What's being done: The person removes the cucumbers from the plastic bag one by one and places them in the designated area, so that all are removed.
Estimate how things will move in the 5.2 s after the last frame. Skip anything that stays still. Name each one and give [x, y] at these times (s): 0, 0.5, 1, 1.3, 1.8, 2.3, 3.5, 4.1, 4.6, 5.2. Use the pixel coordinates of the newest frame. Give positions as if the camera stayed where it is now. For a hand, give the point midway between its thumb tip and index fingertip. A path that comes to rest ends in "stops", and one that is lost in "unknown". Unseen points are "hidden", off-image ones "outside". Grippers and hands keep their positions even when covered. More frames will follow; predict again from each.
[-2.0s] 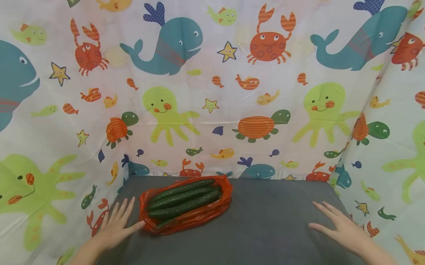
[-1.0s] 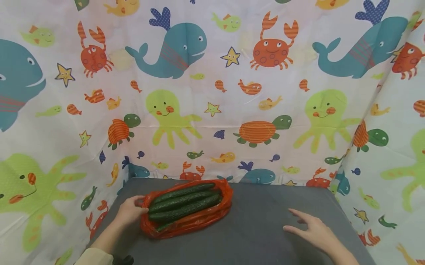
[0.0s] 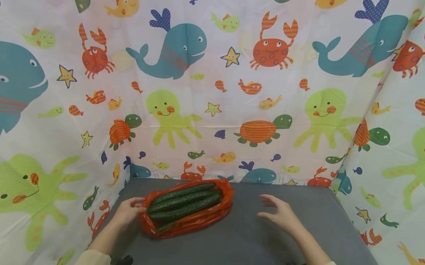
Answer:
right hand: [259, 204] [246, 201] [237, 200] [232, 197] [225, 196] [216, 195] [195, 197] [191, 198] [191, 207] [189, 209]

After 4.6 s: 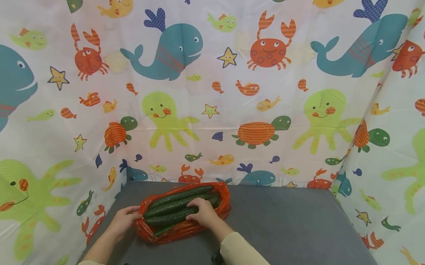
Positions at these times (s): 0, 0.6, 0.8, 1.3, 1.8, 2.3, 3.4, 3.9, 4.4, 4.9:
dark green cucumber: [182, 213] [182, 215] [182, 214] [181, 212] [180, 209] [181, 204] [205, 191] [217, 189] [228, 188] [237, 186]
right hand: [188, 210] [186, 213] [186, 213] [188, 209] [187, 206] [189, 201] [210, 190] [221, 187] [230, 186] [239, 184]

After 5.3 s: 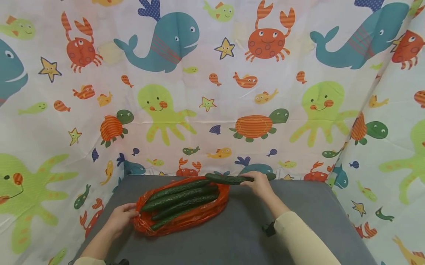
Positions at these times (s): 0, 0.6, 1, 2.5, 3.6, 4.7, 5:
dark green cucumber: [240, 180] [248, 181] [255, 180] [270, 190] [269, 186] stops
right hand: [242, 179] [250, 180] [256, 179] [271, 188] [257, 178] [228, 169] [217, 170]

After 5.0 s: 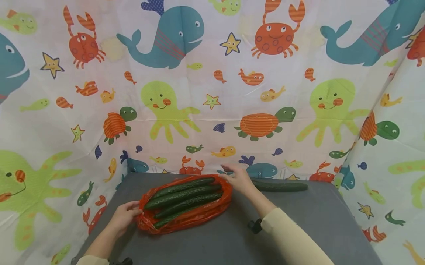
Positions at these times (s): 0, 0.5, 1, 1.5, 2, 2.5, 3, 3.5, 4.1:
right hand: [221, 169] [208, 174] [200, 179] [197, 184] [196, 187] [198, 189] [197, 193] [193, 195] [192, 195]

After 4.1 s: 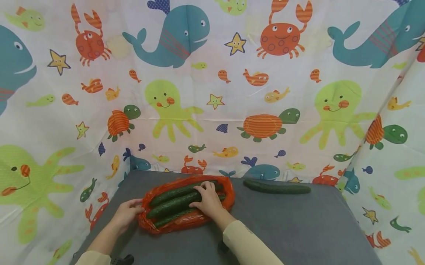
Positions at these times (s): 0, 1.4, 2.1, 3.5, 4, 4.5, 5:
dark green cucumber: [184, 201] [184, 194] [187, 183] [230, 174] [243, 175] [256, 181] [267, 185]
right hand: [194, 195] [193, 189] [196, 180] [236, 173] [249, 175] [261, 180] [273, 184]

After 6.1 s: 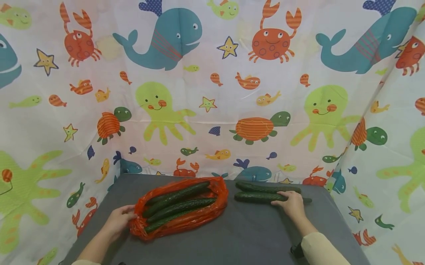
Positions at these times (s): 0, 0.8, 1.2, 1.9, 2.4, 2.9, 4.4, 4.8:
right hand: [275, 196] [277, 195] [278, 190] [247, 176] [232, 176] [218, 178] [194, 204] [195, 211]

